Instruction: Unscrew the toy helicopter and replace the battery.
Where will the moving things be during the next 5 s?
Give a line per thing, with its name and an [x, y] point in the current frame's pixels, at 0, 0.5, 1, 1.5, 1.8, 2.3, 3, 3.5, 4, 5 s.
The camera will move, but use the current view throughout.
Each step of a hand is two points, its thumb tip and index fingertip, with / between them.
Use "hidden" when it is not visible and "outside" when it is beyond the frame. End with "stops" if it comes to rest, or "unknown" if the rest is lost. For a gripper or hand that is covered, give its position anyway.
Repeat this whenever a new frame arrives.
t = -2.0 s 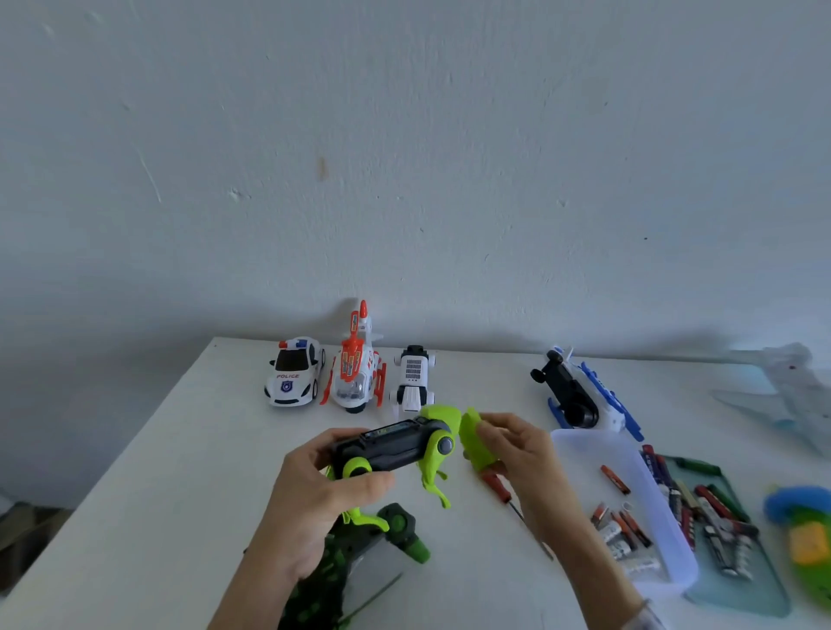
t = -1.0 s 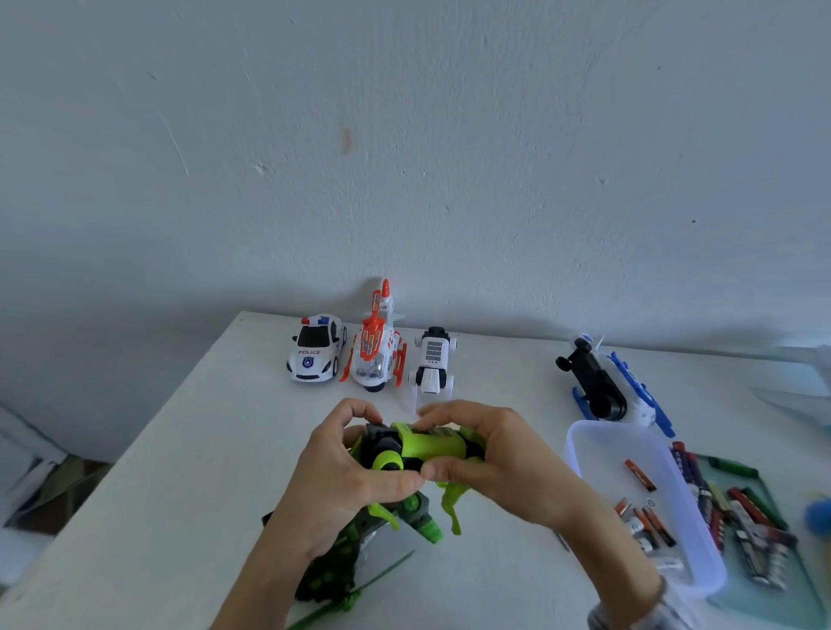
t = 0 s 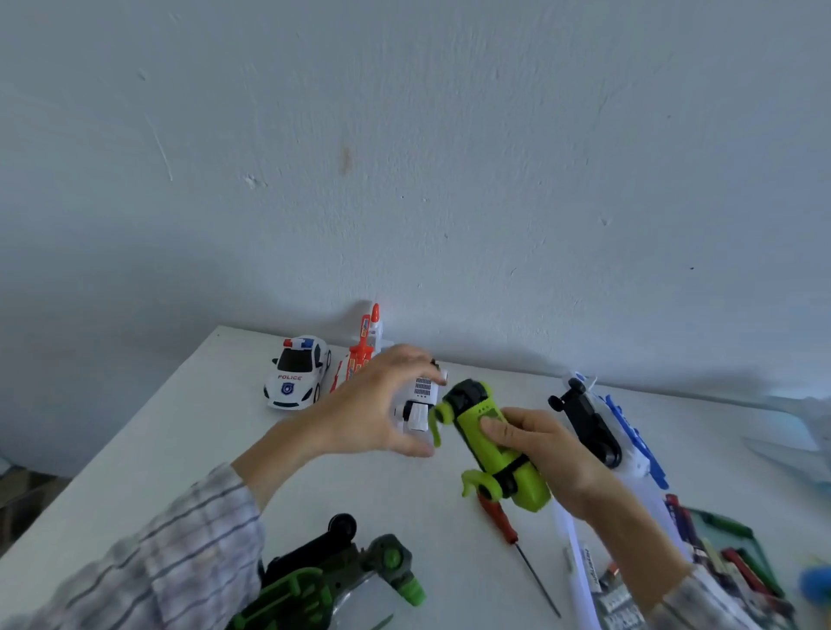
lime green robot animal toy: [493, 444] [473, 401] stops
dark green toy helicopter: [318, 585] [318, 585] [318, 585] [318, 585] [311, 597] [407, 509] [435, 509] [442, 499] [441, 501] [440, 506]
red-handled screwdriver: [508, 530] [508, 530] [508, 530] [508, 530] [480, 512] [518, 502] [524, 453] [520, 452] [514, 450] [512, 431]
black battery cover: hidden hidden hidden hidden hidden [402, 507] [437, 502] [445, 490] stops
left hand: [435, 451]/[446, 388] [349, 487]/[369, 451] [347, 483]/[364, 449] [314, 512]/[317, 469] outside/[290, 575] [400, 565]/[386, 489] [451, 507]/[425, 484] [450, 498]/[432, 480] [452, 502]/[432, 483] [451, 505]/[435, 484]
right hand: [474, 424]/[478, 446] [470, 379]/[478, 404] [502, 403]/[499, 420] [475, 533]/[482, 510] [475, 534]/[483, 507] [523, 499]/[522, 479] [511, 396]/[520, 425] [502, 404]/[515, 434] [485, 415]/[499, 442] [488, 439]/[512, 408]

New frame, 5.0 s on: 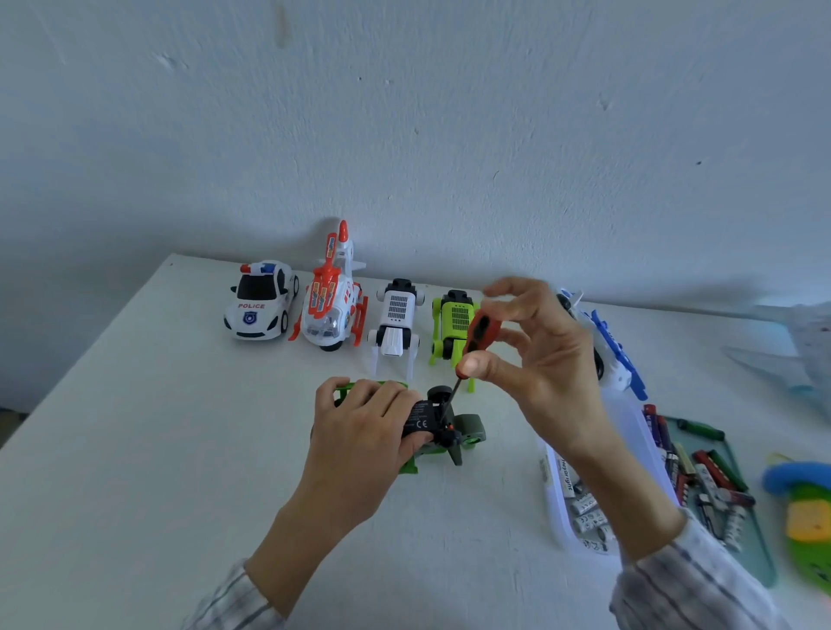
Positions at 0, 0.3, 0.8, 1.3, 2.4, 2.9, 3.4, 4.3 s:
red-handled screwdriver: [475, 343] [473, 353] [466, 366] [453, 398] [438, 410] [457, 368] [481, 338] [468, 341]
right hand: [457, 357]/[484, 321] [470, 334]/[494, 328] [482, 329]/[492, 325] [457, 359]/[484, 330] [475, 354]/[461, 345] [477, 338]/[492, 323] [499, 318]/[516, 314] [469, 330]/[483, 313]

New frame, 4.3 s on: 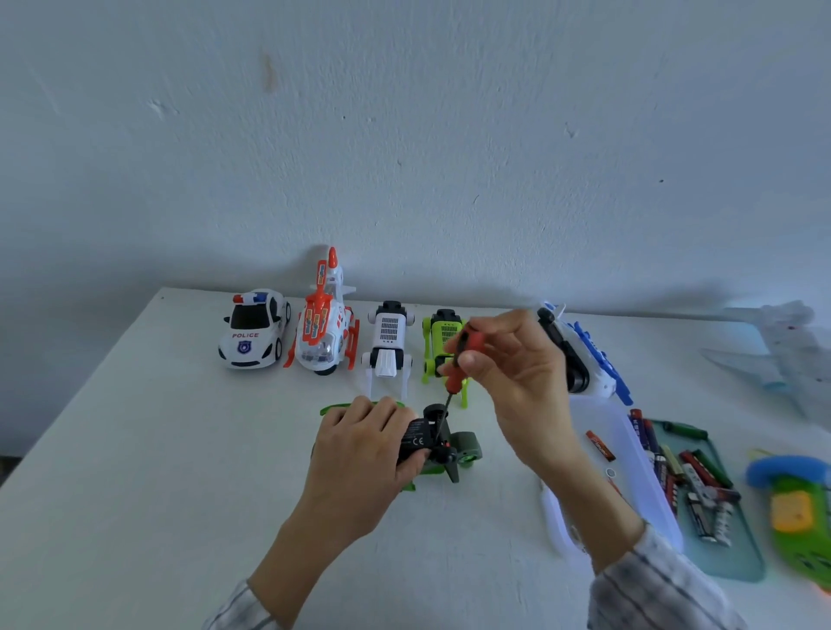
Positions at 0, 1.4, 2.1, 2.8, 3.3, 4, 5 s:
dark green toy helicopter: [415, 443] [414, 441] [415, 441] [414, 437] [417, 434] [459, 449] [487, 457]
red-handled screwdriver: [458, 373] [467, 393] [437, 371] [450, 381] [477, 378] [560, 406] [609, 392]
black battery cover: [417, 436] [415, 432] [417, 433] [416, 426] [417, 425] [458, 441] [489, 449]
left hand: [422, 447]/[404, 428] [419, 442]/[402, 426] [424, 442]/[402, 426] [422, 438]/[403, 422] [417, 444]/[405, 418] [463, 461]/[448, 432] [502, 459]/[476, 434]
right hand: [459, 352]/[471, 335] [446, 386]/[464, 377] [437, 345]/[432, 331] [430, 354]/[452, 350] [474, 361]/[491, 354] [540, 384]/[567, 380] [585, 375]/[628, 355]

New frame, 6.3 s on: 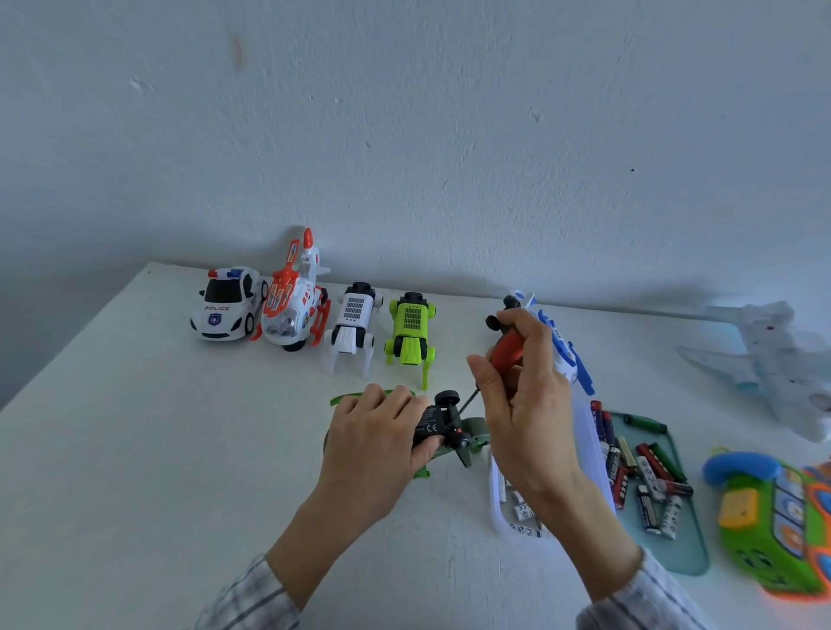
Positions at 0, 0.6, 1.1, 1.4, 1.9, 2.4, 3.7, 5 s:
dark green toy helicopter: [426, 430] [425, 429] [426, 432] [426, 426] [426, 426] [428, 429] [426, 427] [401, 436]
red-handled screwdriver: [497, 362] [478, 348] [465, 348] [467, 343] [479, 357] [489, 361] [439, 342] [522, 383]
left hand: [434, 431]/[415, 411] [434, 431]/[417, 410] [438, 433]/[420, 414] [437, 427]/[417, 412] [436, 429]/[415, 415] [434, 433]/[414, 416] [436, 430]/[412, 418] [410, 452]/[379, 407]
right hand: [473, 357]/[490, 321] [459, 359]/[480, 320] [446, 326]/[466, 302] [453, 341]/[467, 318] [480, 337]/[484, 323] [496, 347]/[504, 326] [423, 348]/[420, 308] [533, 356]/[551, 347]

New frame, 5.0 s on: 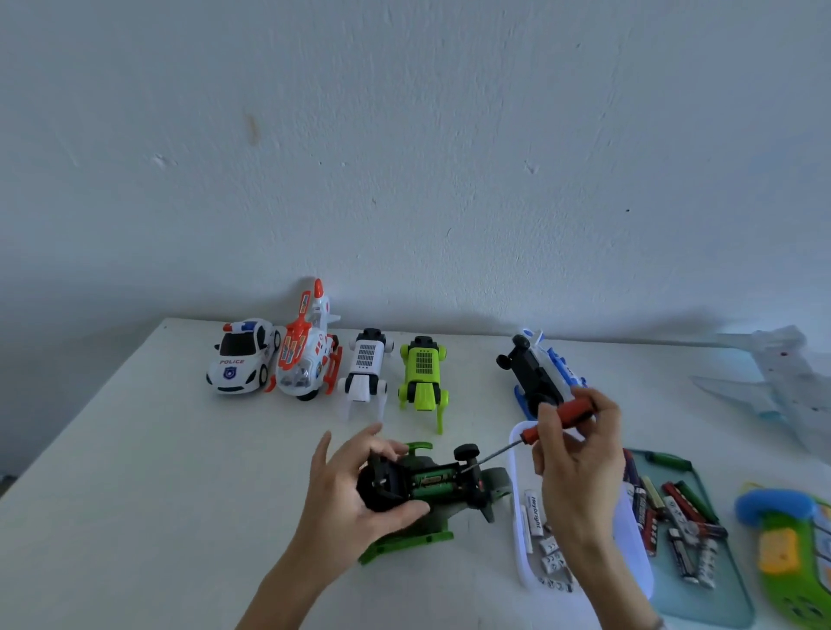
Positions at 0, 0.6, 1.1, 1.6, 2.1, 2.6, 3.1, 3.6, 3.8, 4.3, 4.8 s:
dark green toy helicopter: [422, 491] [427, 492] [427, 491] [421, 494] [425, 498] [426, 499] [422, 501] [413, 505] [410, 503] [423, 500] [416, 502]
red-handled screwdriver: [540, 430] [493, 399] [535, 423] [481, 469] [501, 441] [573, 466] [461, 412] [398, 421] [377, 428] [477, 400] [401, 407]
green AA battery: [432, 477] [433, 476] [433, 474] [438, 474] [459, 451] [549, 504] stops
left hand: [432, 508]/[398, 460] [440, 513]/[419, 468] [439, 513]/[418, 462] [441, 517]/[419, 458] [441, 521]/[418, 460] [436, 519]/[420, 463] [430, 523]/[419, 460] stops
right hand: [549, 401]/[567, 393] [470, 396]/[487, 359] [545, 396]/[551, 388] [462, 470]/[453, 465] [464, 432]/[475, 446] [561, 471]/[578, 489] [438, 382]/[454, 409] [365, 416]/[395, 435] [345, 430]/[379, 441] [459, 365]/[473, 393] [370, 402]/[399, 423]

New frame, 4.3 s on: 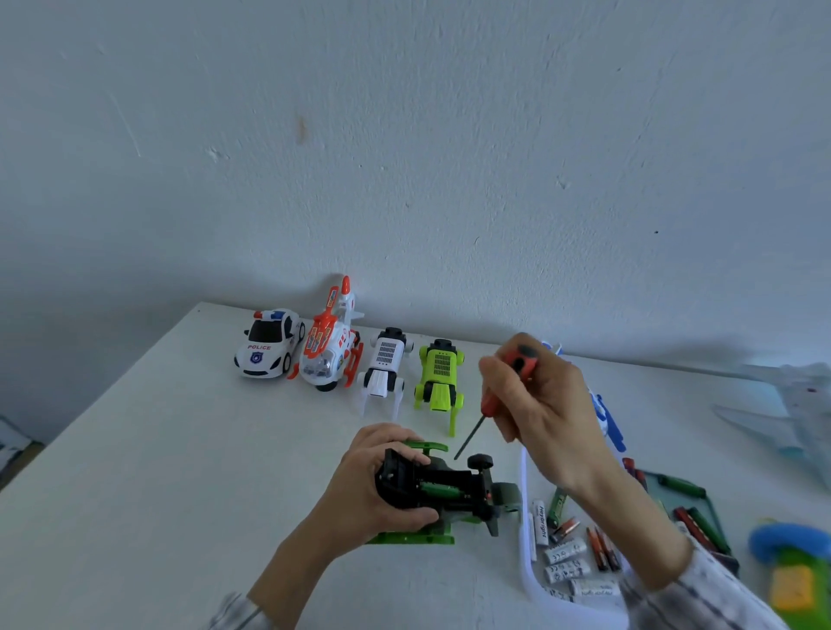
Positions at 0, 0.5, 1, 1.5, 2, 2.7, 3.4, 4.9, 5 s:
dark green toy helicopter: [432, 494] [426, 495] [427, 495] [427, 493] [404, 490] [434, 497] [430, 498] [410, 495] [412, 497]
red-handled screwdriver: [496, 396] [422, 398] [414, 392] [463, 394] [424, 480] [558, 465] [502, 439] [503, 473] [502, 484]
green AA battery: [440, 490] [441, 489] [440, 485] [435, 484] [482, 499] [556, 523] hidden hidden hidden
green AA battery: hidden hidden hidden hidden hidden [443, 494] [441, 494] [420, 489] [421, 491]
left hand: [438, 516]/[433, 451] [440, 519]/[436, 455] [442, 519]/[435, 464] [435, 515]/[429, 459] [431, 517]/[433, 460] [442, 524]/[433, 463] [439, 524]/[431, 464] [413, 523]/[403, 462] [416, 527]/[405, 464]
right hand: [481, 361]/[492, 390] [392, 391]/[419, 413] [383, 383]/[411, 404] [422, 375]/[461, 396] [435, 528]/[420, 476] [544, 464]/[565, 487] [477, 427]/[498, 440] [510, 519]/[475, 489] [514, 501]/[473, 451]

